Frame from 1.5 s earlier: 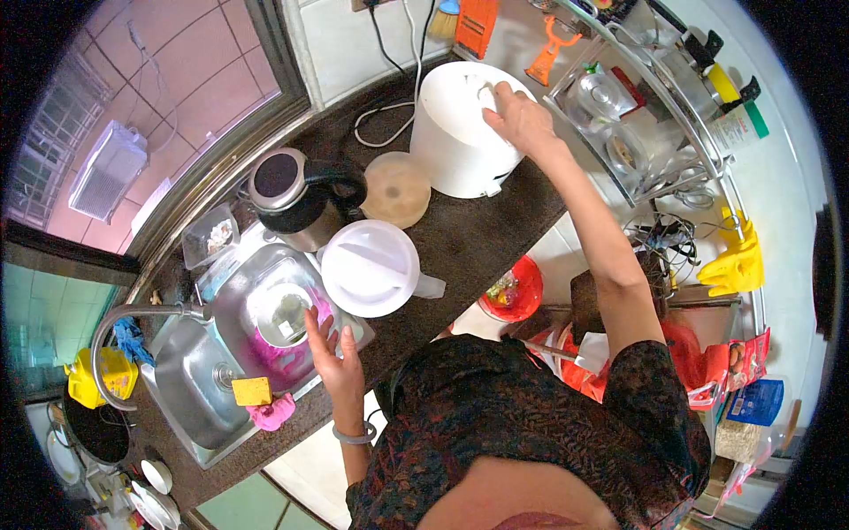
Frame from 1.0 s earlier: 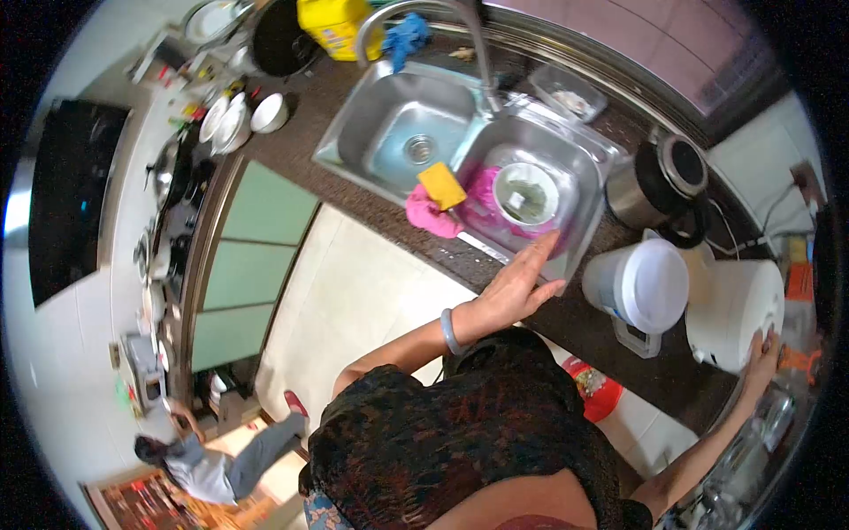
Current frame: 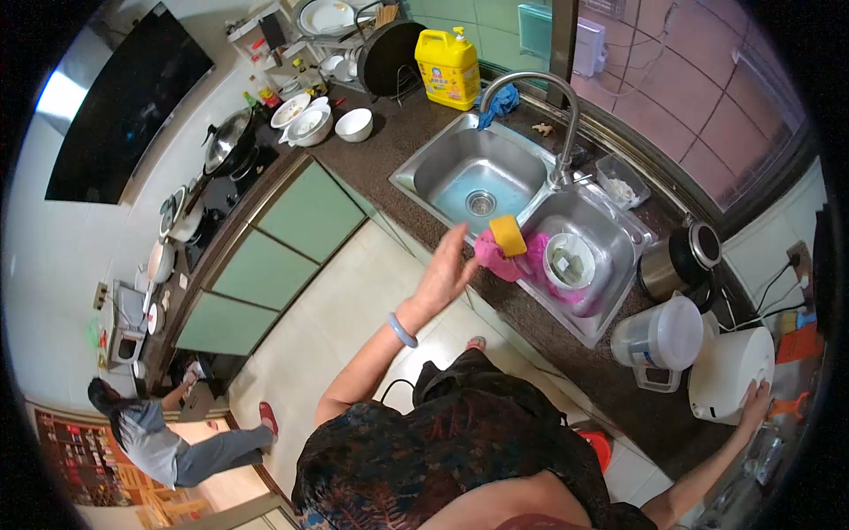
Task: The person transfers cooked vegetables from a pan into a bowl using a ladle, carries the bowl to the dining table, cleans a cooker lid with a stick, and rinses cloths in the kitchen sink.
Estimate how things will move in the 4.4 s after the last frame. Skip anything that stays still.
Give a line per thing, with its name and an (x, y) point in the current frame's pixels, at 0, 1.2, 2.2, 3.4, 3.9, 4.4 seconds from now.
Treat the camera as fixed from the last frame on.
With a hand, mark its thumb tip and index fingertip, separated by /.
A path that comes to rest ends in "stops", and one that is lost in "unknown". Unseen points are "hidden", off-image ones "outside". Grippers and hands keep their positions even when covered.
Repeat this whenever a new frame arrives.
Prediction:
wooden chopstick: hidden hidden (708, 412) (794, 331) (797, 332) (796, 337)
left hand: (478, 259)/(465, 221) outside (732, 340)/(733, 352) (803, 324)/(796, 329) (805, 329)/(798, 331) (803, 339)/(796, 335)
right hand: (755, 383)/(762, 381) (528, 497)/(540, 507) (667, 470)/(676, 445) (751, 393)/(769, 391) (752, 387)/(769, 385) (754, 382)/(771, 382)

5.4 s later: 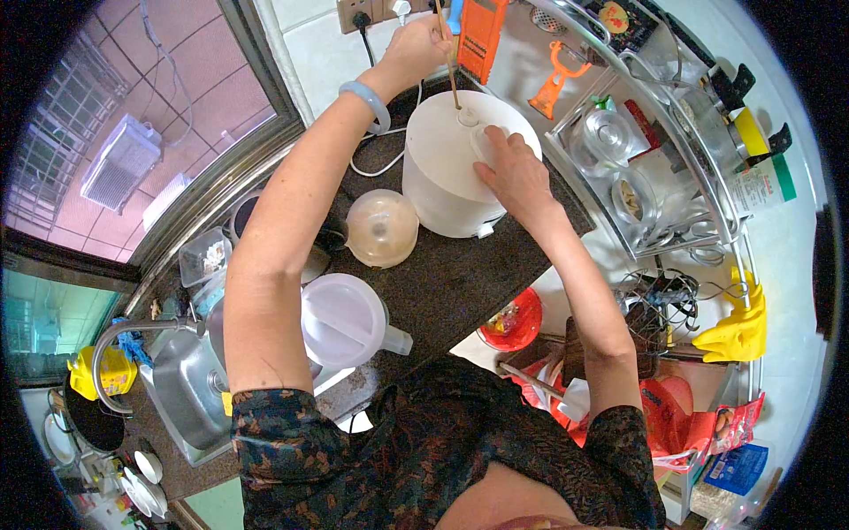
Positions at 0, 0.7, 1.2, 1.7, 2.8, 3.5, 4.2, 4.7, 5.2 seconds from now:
wooden chopstick: (446, 53) (446, 56) (451, 57) (448, 60) (455, 70) stops
right hand: (482, 166)/(492, 135) (484, 161)/(498, 135) (480, 157)/(501, 139) (486, 167)/(501, 136) (501, 163)/(505, 130) (500, 166)/(510, 130) (507, 164)/(514, 126) (496, 166)/(503, 130) (493, 165)/(501, 130)

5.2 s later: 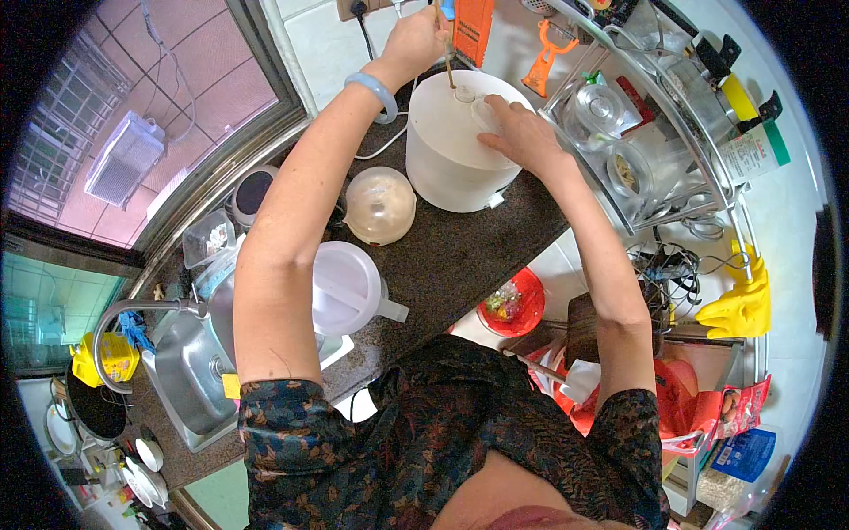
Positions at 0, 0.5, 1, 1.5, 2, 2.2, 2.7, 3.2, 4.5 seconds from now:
left hand: (445, 30)/(442, 17) (446, 31)/(440, 24) (447, 30)/(442, 24) (446, 29)/(444, 22) (441, 30)/(438, 25) (440, 30)/(437, 26) (438, 31)/(436, 21) (439, 28)/(440, 18) (252, 26)/(246, 29)
right hand: (486, 137)/(493, 104) (487, 137)/(492, 104) (486, 136)/(494, 104) (485, 135)/(492, 102) (485, 135)/(490, 103) (487, 135)/(491, 104) (487, 134)/(491, 106) (488, 133)/(491, 105) (470, 100)/(501, 81)

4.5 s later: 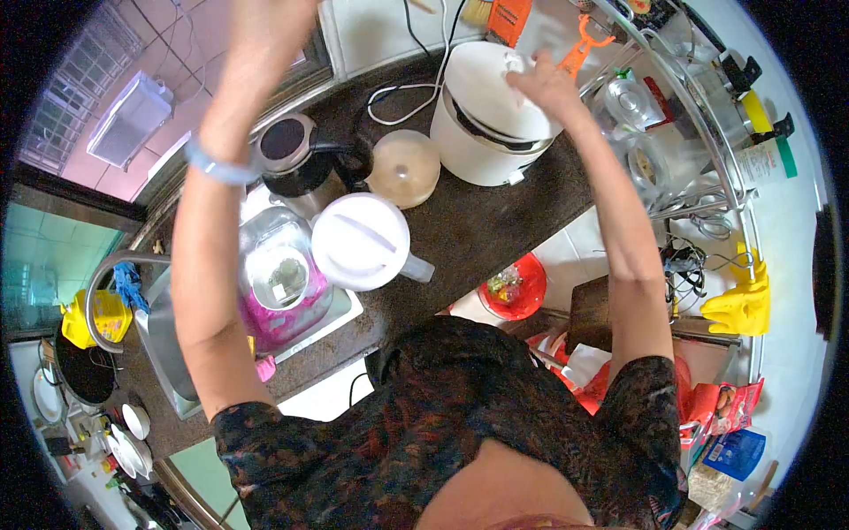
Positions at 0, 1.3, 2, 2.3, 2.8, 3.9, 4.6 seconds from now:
white rice cooker lid: (500, 91) (456, 291) (430, 290) stops
wooden chopstick: hidden (211, 511) (195, 461) (159, 436) (144, 430) hidden (116, 443)
pink cloth: (265, 367) (265, 367) (265, 367) (265, 367) (256, 363) (317, 426) (189, 333)
blue cloth: (129, 285) (129, 285) (129, 285) (129, 285) (129, 285) (125, 284) (75, 357)
left hand: outside (204, 457)/(210, 451) (191, 457)/(195, 457) (160, 430)/(164, 431) (155, 426)/(155, 429) (102, 275)/(99, 275) (50, 366)/(55, 362)
right hand: (510, 76)/(538, 63) (478, 284)/(496, 256) (481, 278)/(505, 263) (353, 374)/(358, 365) (244, 388)/(236, 377) (285, 418)/(274, 419) (150, 338)/(159, 340)

